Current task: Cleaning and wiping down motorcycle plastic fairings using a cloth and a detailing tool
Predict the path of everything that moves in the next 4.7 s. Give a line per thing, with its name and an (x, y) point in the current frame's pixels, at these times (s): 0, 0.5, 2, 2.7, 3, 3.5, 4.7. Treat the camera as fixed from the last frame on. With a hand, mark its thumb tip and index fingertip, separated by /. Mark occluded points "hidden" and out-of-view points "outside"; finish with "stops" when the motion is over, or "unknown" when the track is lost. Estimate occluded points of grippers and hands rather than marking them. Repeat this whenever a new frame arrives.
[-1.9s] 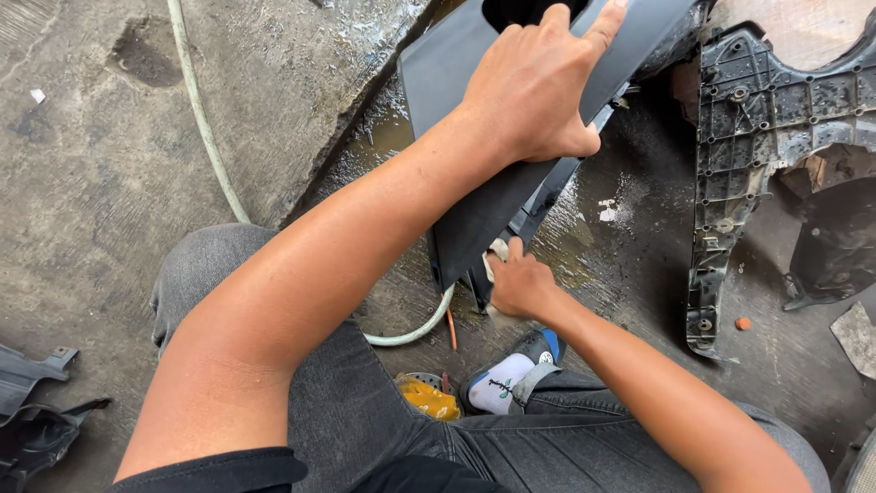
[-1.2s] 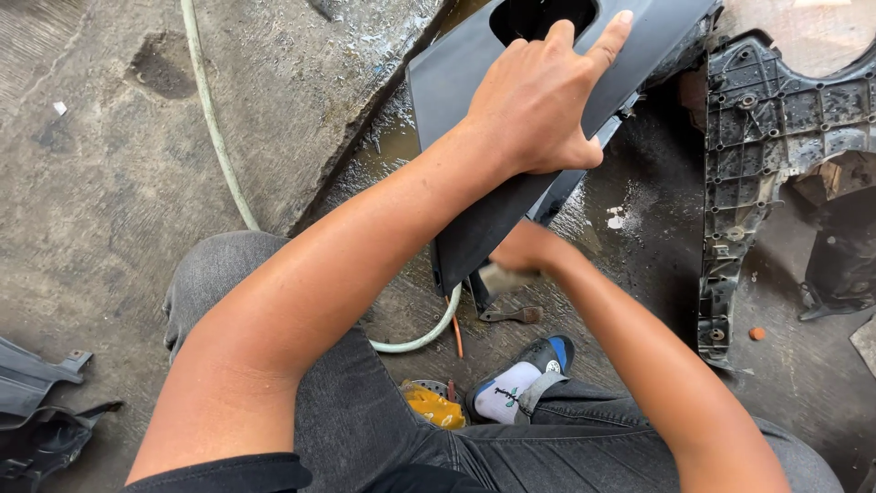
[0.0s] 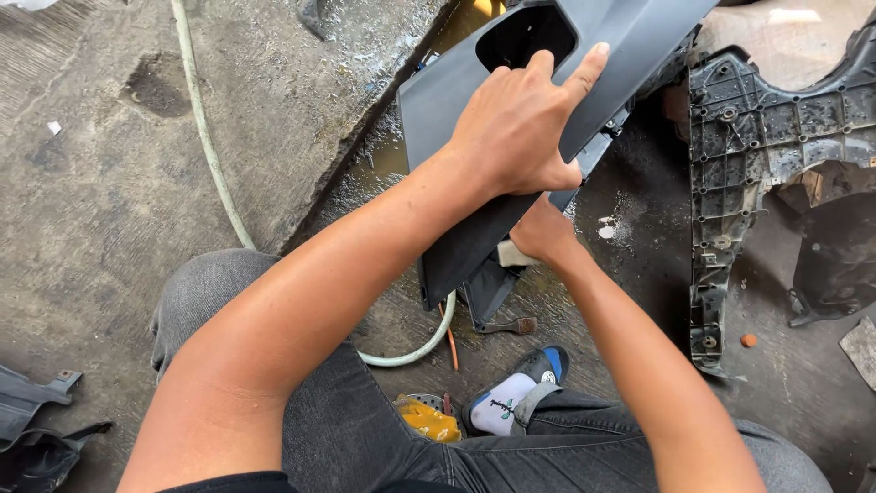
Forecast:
large black plastic inner fairing: (520, 137) (523, 136) (599, 124) (609, 136) (553, 119) (654, 53) (651, 38)
beige wiping cloth: (515, 255) (533, 259) outside outside outside stops
left hand: (568, 152)/(599, 42) (569, 156)/(604, 39) (563, 132)/(575, 22) (591, 143)/(600, 21) (618, 146)/(629, 22) (608, 91)/outside (427, 110)/(436, 73)
right hand: (513, 213)/(519, 189) (529, 237)/(518, 233) (805, 178)/(804, 150) (736, 150)/(786, 126) (547, 234)/(542, 239) (622, 197)/(630, 185) (681, 179)/(688, 198)

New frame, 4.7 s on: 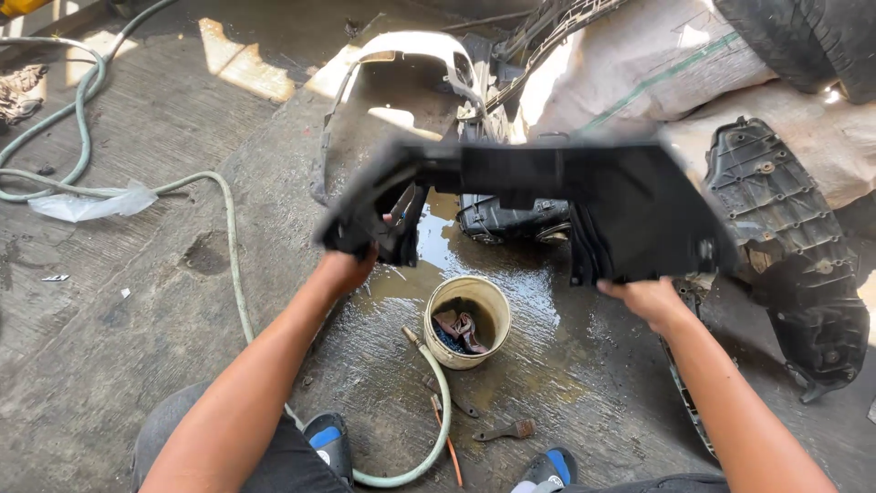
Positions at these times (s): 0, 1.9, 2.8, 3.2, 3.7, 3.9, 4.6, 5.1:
large black plastic inner fairing: (527, 185) (266, 180) (102, 393) (117, 417) (108, 412) (103, 408) (84, 395) (84, 395)
left hand: (380, 247)/(386, 224) (161, 445)/(170, 423) outside outside outside unknown
right hand: (594, 276)/(614, 292) (404, 255)/(387, 236) (272, 371)/(249, 368) (250, 388)/(231, 378) (232, 372)/(242, 349) (302, 337)/(307, 315) (572, 307)/(564, 279) (590, 315)/(581, 295)

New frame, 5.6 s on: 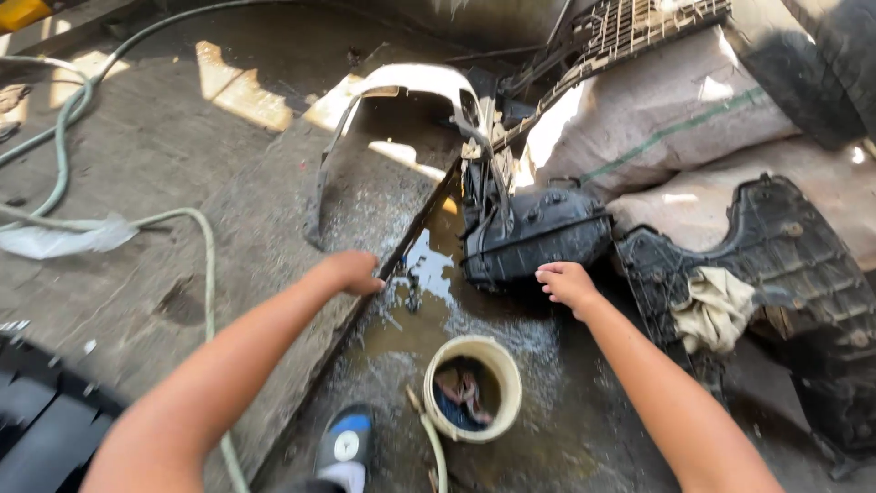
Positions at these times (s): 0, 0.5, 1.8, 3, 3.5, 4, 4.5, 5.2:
long narrow black side fairing: hidden hidden (448, 110) (448, 110) (448, 110) (456, 109) (437, 72) (501, 83)
white U-shaped fairing: (418, 79) (404, 71) (335, 94) (364, 103) stops
ribbed black plastic frame panel: (637, 30) (637, 30) (637, 30) (568, 94) (616, 96) stops
left hand: (382, 285)/(373, 270) (360, 306)/(362, 302) (334, 285)/(327, 274) (361, 247)/(351, 224) (361, 246)/(353, 225) (364, 246)/(359, 223) (360, 243)/(352, 226) (325, 196)/(310, 177)
right hand: (537, 276)/(540, 271) (493, 223)/(508, 214) (352, 287)/(362, 289) (468, 199)/(482, 178) (483, 193)/(503, 196) (471, 186)/(498, 177) (473, 108)/(481, 108) (531, 148)/(537, 144)

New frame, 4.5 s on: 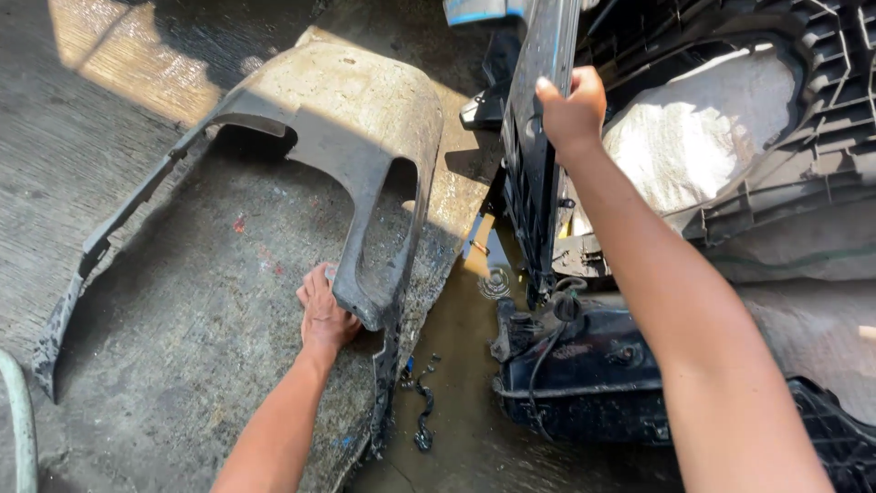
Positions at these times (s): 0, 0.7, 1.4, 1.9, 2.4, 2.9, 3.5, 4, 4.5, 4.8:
long narrow black side fairing: (537, 116) hidden outside outside outside outside outside outside outside outside
left hand: (358, 297)/(344, 272) (299, 315)/(267, 301) (510, 487)/(488, 452) outside outside outside outside/(449, 489) outside outside outside/(424, 486)
right hand: (546, 90)/(558, 90) (715, 304)/(727, 292) outside outside outside outside outside outside outside outside

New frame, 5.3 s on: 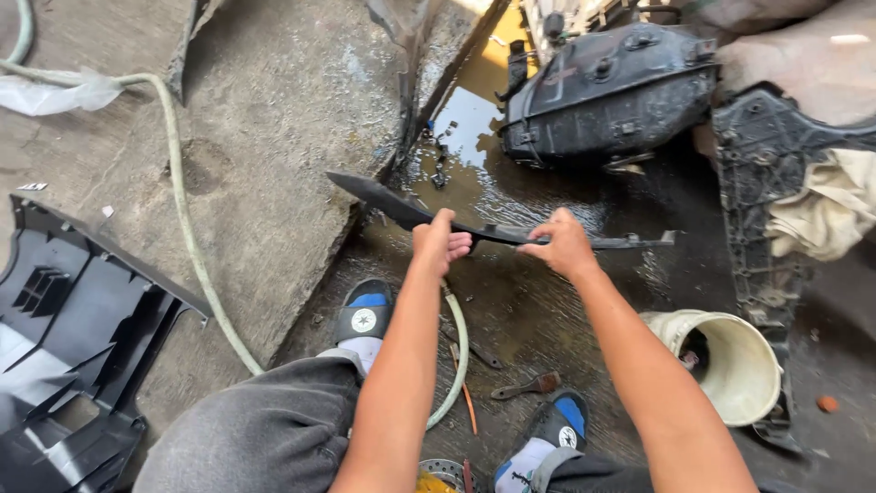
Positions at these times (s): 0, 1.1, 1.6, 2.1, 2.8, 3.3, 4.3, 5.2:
long narrow black side fairing: (482, 233) (464, 221) stops
pale green water hose: (463, 356) (456, 347) (470, 352) (460, 341) (467, 324) (461, 320) (368, 261) (382, 282)
left hand: (449, 211)/(442, 228) (458, 295)/(444, 299) (466, 287)/(467, 286) (458, 264)/(453, 261) (453, 271)/(451, 266) (348, 156)/(353, 157) (219, 165)/(224, 173) (235, 159)/(244, 163)
right hand: (521, 249)/(531, 240) (514, 238)/(534, 214) (470, 331)/(464, 338) (457, 324)/(456, 322) (466, 311)/(472, 309) (455, 298)/(459, 295) (368, 236)/(376, 236) (380, 261)/(390, 258)

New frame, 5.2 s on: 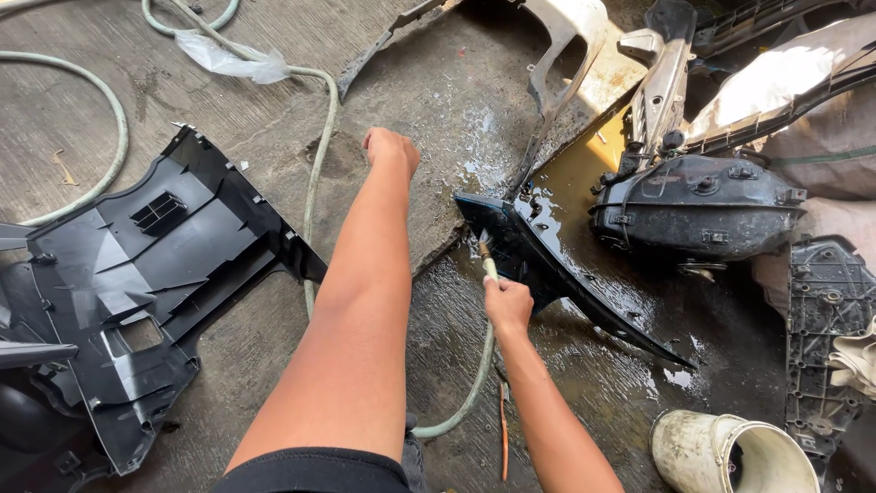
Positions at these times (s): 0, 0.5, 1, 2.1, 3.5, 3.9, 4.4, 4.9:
long narrow black side fairing: (547, 267) (547, 267) (547, 267) (547, 267) (547, 267) (553, 284) (578, 301) (540, 309)
pale green water hose: (494, 299) (518, 322) (494, 336) (512, 338) (599, 394) (573, 372) (575, 381) (529, 357)
left hand: (399, 157)/(397, 163) (415, 153)/(401, 158) (412, 161)/(406, 166) (403, 180)/(408, 170) (517, 236)/(497, 225) (555, 251)/(500, 244) (549, 266)/(528, 258) (497, 303)/(486, 288)
right hand: (486, 282)/(489, 283) (514, 309)/(514, 310) (490, 321)/(493, 321) (510, 324)/(514, 319) (601, 379)/(600, 379) (572, 357)/(570, 358) (574, 363)/(572, 363) (523, 341)/(523, 342)

